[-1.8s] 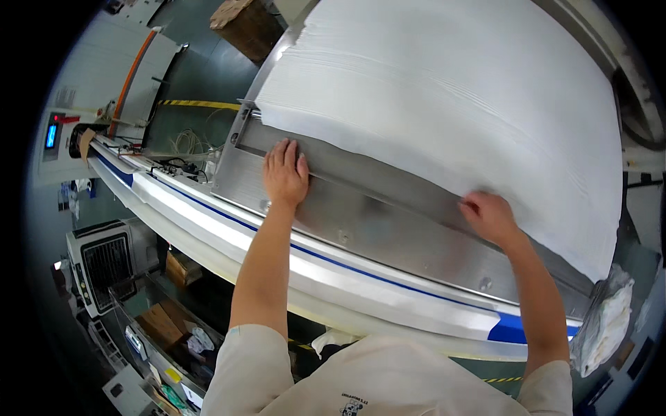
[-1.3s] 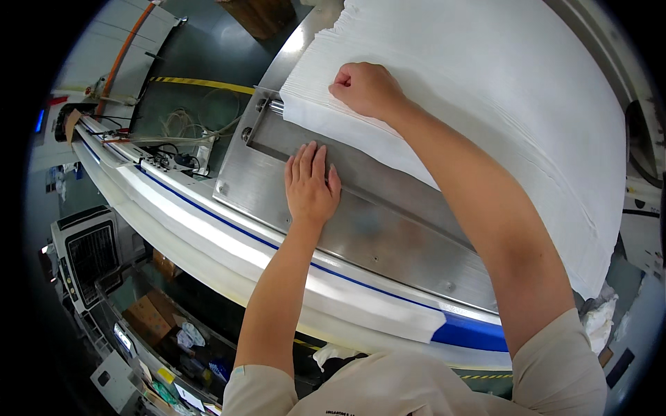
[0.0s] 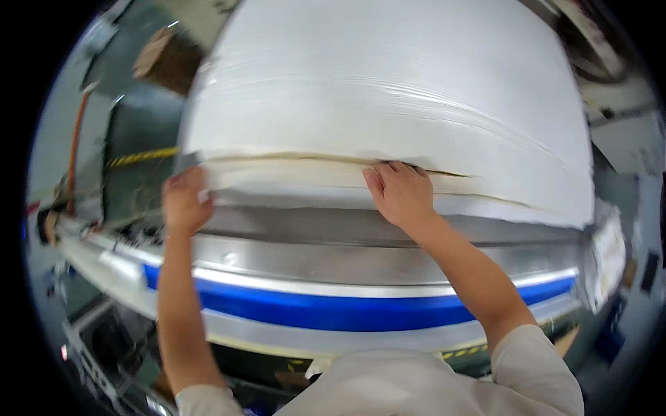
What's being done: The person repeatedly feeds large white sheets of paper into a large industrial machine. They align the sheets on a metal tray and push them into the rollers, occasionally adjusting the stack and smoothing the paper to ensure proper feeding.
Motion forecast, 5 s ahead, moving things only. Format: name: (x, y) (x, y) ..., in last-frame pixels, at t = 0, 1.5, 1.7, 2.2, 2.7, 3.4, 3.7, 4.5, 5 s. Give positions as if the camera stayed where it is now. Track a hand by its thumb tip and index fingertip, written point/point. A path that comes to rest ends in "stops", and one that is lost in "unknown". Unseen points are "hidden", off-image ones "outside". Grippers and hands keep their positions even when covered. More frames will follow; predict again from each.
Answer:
long bundle of white paper strips: (359, 181) (478, 200) (457, 259) (422, 317) (388, 309) (466, 303) (467, 301) (421, 315) (330, 308)
left hand: (206, 194)/(203, 171) (140, 186)/(148, 174) (143, 239)/(153, 229) (185, 304)/(187, 297) (164, 273)/(161, 273) (296, 260)/(293, 247) (394, 271)/(400, 262) (497, 287)/(491, 280) (299, 234)/(291, 222)
right hand: (375, 171)/(385, 174) (603, 241)/(601, 232) (598, 267)/(596, 257) (567, 303)/(565, 302) (564, 303)/(565, 304) (564, 299)/(563, 297) (560, 299)/(559, 298) (523, 315)/(519, 305) (511, 284)/(512, 285)

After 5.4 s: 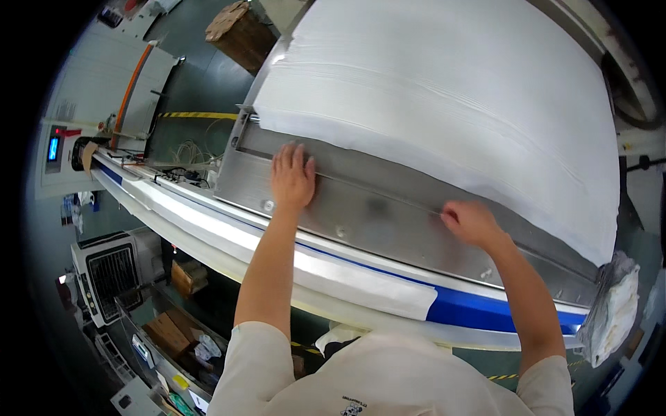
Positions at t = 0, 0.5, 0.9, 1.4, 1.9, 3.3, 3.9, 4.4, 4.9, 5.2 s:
long bundle of white paper strips: (432, 161) (373, 136) (369, 135) (369, 134) (383, 161) (474, 220) (451, 259) (411, 312) (401, 302) (424, 304)
left hand: (310, 162)/(302, 146) (315, 163)/(306, 148) (297, 144)/(287, 126) (280, 119)/(274, 104) (266, 141)/(266, 125) (232, 118)/(232, 119) (188, 169)/(199, 164) (205, 241)/(205, 239) (222, 210)/(221, 196) (274, 210)/(273, 200)
right hand: (448, 219)/(450, 217) (301, 98)/(303, 97) (302, 93)/(305, 93) (304, 90)/(307, 90) (308, 111)/(311, 113) (596, 266)/(596, 260) (606, 311)/(606, 303) (569, 338)/(570, 341) (555, 344)/(558, 341) (542, 342)/(542, 330)

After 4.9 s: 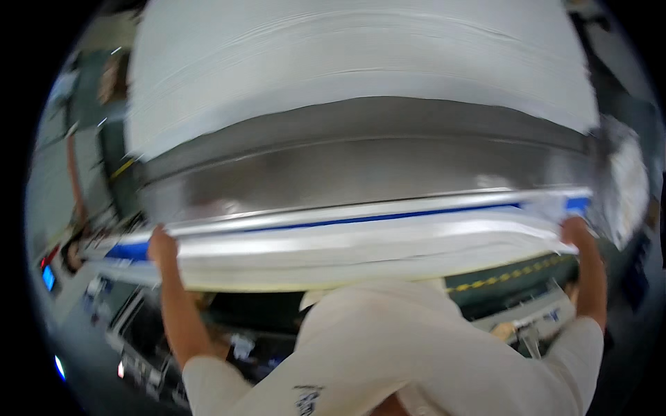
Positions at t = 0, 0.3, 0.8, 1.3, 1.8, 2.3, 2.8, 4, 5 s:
long bundle of white paper strips: (364, 239) (378, 236) (293, 241) (293, 241) (293, 241) (293, 241) (293, 241) hidden hidden
long bundle of white paper strips: hidden hidden hidden (237, 103) (217, 115) (212, 114) (225, 121) (416, 110) (384, 98)
left hand: (165, 241)/(160, 231) (194, 220)/(191, 212) (191, 206)/(180, 197) (190, 169)/(178, 163) (192, 169)/(180, 161) (153, 149)/(138, 141) (158, 160)/(148, 155) (140, 156)/(140, 157) (113, 186)/(118, 177)
right hand: (562, 233)/(564, 228) (542, 238)/(539, 222) (508, 202)/(511, 202) (246, 129)/(255, 124) (154, 124)/(159, 119) (155, 117)/(159, 114) (154, 116)/(159, 113) (545, 101)/(550, 113) (610, 144)/(605, 134)

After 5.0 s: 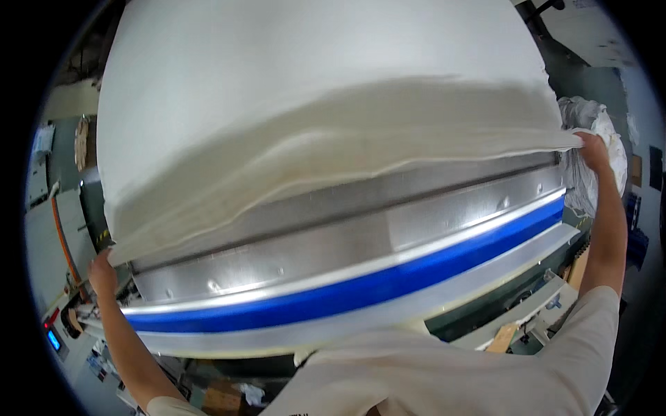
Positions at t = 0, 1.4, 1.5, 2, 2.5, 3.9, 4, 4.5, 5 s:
long bundle of white paper strips: (338, 161) (336, 302) (362, 289) (106, 330) (106, 330) (106, 330) (106, 330) (106, 330) hidden
long bundle of white paper strips: hidden hidden hidden hidden (283, 153) (218, 171) (221, 170) (234, 181) (292, 178)
left hand: (104, 263)/(107, 253) (150, 313)/(147, 306) (158, 308)/(154, 300) (170, 293)/(168, 287) (168, 258)/(156, 251) (134, 231)/(119, 223) (135, 230)/(122, 222) (142, 243)/(133, 238) (140, 251)/(136, 229)
right hand: (582, 145)/(576, 136) (553, 242)/(554, 233) (544, 245)/(544, 233) (526, 233)/(524, 229) (433, 217)/(436, 216) (130, 199)/(133, 195) (130, 198)/(133, 194) (127, 205)/(131, 200) (302, 154)/(324, 159)

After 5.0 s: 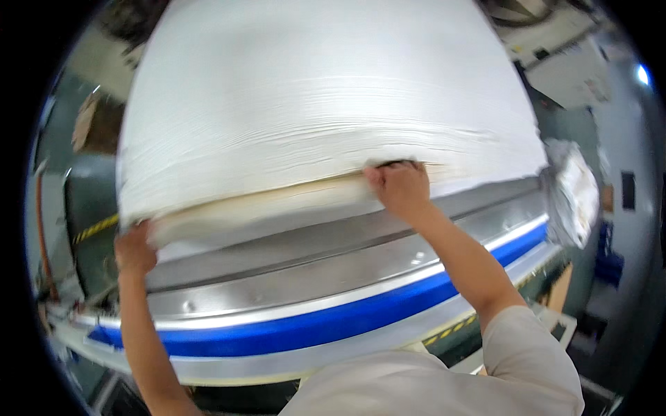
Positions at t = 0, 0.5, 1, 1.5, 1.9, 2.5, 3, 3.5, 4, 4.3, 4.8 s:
long bundle of white paper strips: (328, 200) (390, 193) (376, 206) (385, 185) (382, 297) (357, 314) (403, 295) (392, 293) stops
large white paper sheets: (323, 88) (323, 88) (323, 88) (323, 88) (323, 88) (323, 88) (323, 88) (323, 88) (323, 88) (323, 88) (304, 79)
left hand: (149, 247)/(148, 220) (127, 221)/(128, 219) (116, 235)/(120, 232) (93, 256)/(97, 243) (144, 344)/(148, 336) (152, 346)/(150, 347) (170, 321)/(166, 312) (179, 305)/(174, 297) (208, 281)/(200, 271) (205, 261)/(196, 255) (163, 206)/(153, 165)
right hand: (378, 171)/(390, 180) (500, 162)/(501, 173) (533, 177)/(529, 173) (567, 185)/(562, 179) (557, 234)/(553, 230) (544, 253)/(545, 253) (541, 258)/(537, 253) (530, 244)/(529, 237) (493, 245)/(494, 244) (429, 234)/(429, 231) (279, 290)/(282, 286)

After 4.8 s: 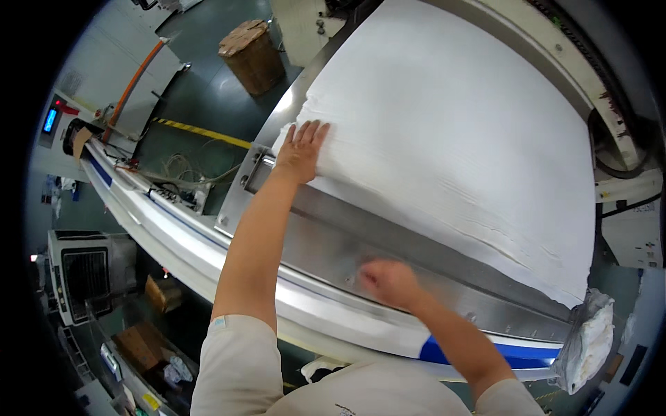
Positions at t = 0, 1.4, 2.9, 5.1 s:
large white paper sheets: (447, 140) (481, 209) (432, 231) (459, 250)
left hand: (309, 158)/(326, 124) (263, 211)/(209, 207) (335, 134)/(345, 119) (444, 376)/(443, 348)
right hand: (370, 279)/(372, 278) (546, 297)/(551, 278) (445, 340)/(434, 342) (466, 297)/(459, 284)

